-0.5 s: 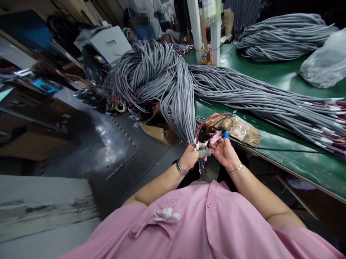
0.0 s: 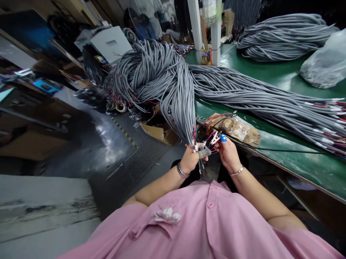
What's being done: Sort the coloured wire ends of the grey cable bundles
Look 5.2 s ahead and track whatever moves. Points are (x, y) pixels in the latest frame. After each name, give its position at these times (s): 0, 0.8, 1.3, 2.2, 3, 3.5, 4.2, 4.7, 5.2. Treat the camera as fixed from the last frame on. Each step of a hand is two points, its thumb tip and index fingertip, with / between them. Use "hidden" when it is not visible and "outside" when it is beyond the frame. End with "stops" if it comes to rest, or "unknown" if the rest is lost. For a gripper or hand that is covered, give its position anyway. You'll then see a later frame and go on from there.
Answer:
left hand: (210, 150)/(208, 156) (211, 150)/(208, 155) (208, 151)/(207, 156) (209, 150)/(208, 155) (209, 149)/(208, 155) (210, 158)/(206, 161) (209, 156)/(207, 159) (207, 154)/(206, 159) (204, 152)/(205, 154)
right hand: (222, 136)/(217, 140) (222, 132)/(215, 136) (225, 134)/(215, 137) (227, 132)/(215, 136) (221, 134)/(215, 137) (210, 153)/(209, 152) (209, 153)/(209, 154) (207, 151)/(208, 152) (223, 139)/(219, 144)

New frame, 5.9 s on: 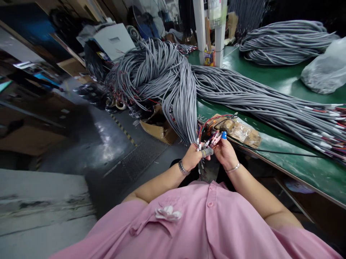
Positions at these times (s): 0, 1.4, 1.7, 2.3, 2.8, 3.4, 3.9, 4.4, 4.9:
left hand: (214, 150)/(211, 155) (211, 150)/(209, 156) (208, 148)/(206, 152) (209, 146)/(208, 152) (210, 148)/(208, 155) (212, 146)/(209, 155) (204, 150)/(202, 156) (209, 153)/(205, 157) (206, 148)/(205, 150)
right hand: (223, 133)/(215, 136) (227, 134)/(216, 138) (223, 134)/(216, 138) (221, 134)/(217, 137) (222, 134)/(217, 137) (222, 134)/(216, 136) (224, 138)/(218, 142) (208, 150)/(210, 152) (223, 139)/(215, 143)

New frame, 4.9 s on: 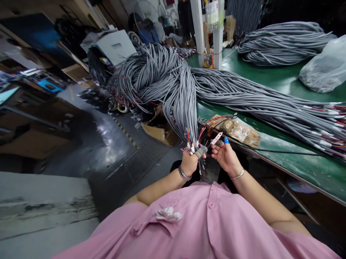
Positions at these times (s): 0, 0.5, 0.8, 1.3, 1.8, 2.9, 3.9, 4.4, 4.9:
grey cable bundle with coloured wire ends: (184, 106) (184, 105) (184, 105) (180, 108) (167, 114) (174, 112) (179, 107) stops
left hand: (206, 148)/(205, 150) (208, 146)/(207, 151) (209, 146)/(208, 152) (200, 149)/(204, 147) (204, 164)/(205, 157) (203, 163)/(200, 159) (203, 152)/(202, 156) (205, 159)/(203, 162) (202, 153)/(202, 158)
right hand: (222, 139)/(214, 143) (223, 134)/(215, 139) (223, 134)/(216, 138) (220, 156)/(217, 160) (209, 169)/(207, 161) (206, 160)/(208, 160) (205, 154)/(207, 155) stops

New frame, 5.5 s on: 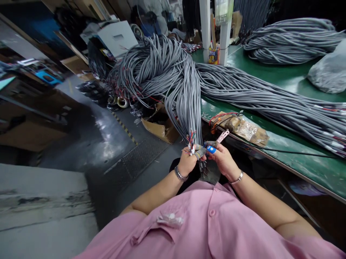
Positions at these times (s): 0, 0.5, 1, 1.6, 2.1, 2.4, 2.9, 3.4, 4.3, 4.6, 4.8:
left hand: (206, 150)/(206, 156) (207, 150)/(206, 157) (207, 149)/(206, 155) (205, 148)/(205, 153) (208, 147)/(207, 153) (215, 148)/(212, 153) stops
right hand: (208, 148)/(206, 145) (208, 147)/(208, 148) (208, 146)/(208, 148) (209, 148)/(209, 148) (222, 143)/(219, 142) (232, 131)/(220, 134) (230, 132)/(222, 134) (231, 131)/(222, 134) (226, 130)/(222, 134) (227, 130)/(222, 134) (229, 131)/(222, 134)

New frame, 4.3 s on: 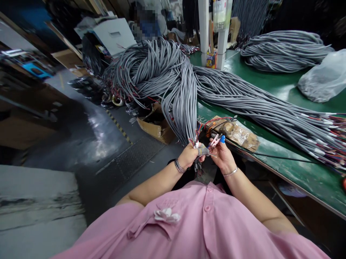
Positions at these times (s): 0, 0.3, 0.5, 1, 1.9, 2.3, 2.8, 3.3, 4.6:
grey cable bundle with coloured wire ends: (184, 104) (184, 103) (184, 104) (184, 104) (184, 103) (184, 103) (183, 103) (179, 103) (176, 103)
right hand: (219, 136)/(216, 139) (221, 136)/(216, 139) (222, 136)/(215, 139) (222, 137)/(216, 139) (221, 135)/(216, 138) (227, 136)/(215, 139) (222, 137)/(215, 139) (224, 137)/(216, 142) (220, 138)/(216, 143)

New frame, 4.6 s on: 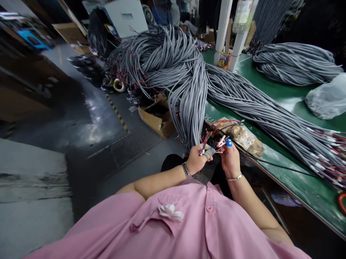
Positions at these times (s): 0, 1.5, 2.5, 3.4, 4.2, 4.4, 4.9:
grey cable bundle with coloured wire ends: (191, 99) (194, 101) (198, 102) stops
left hand: (217, 150)/(212, 155) (213, 161)/(208, 163) (219, 152)/(213, 157) (215, 156)/(208, 159) (215, 151)/(208, 157) (217, 150)/(211, 156) (216, 153)/(211, 156)
right hand: (228, 140)/(223, 144) (214, 156)/(214, 154) (233, 140)/(222, 144) (228, 146)/(220, 148) (232, 143)/(222, 145) (233, 139)/(223, 142) (219, 148)/(218, 148)

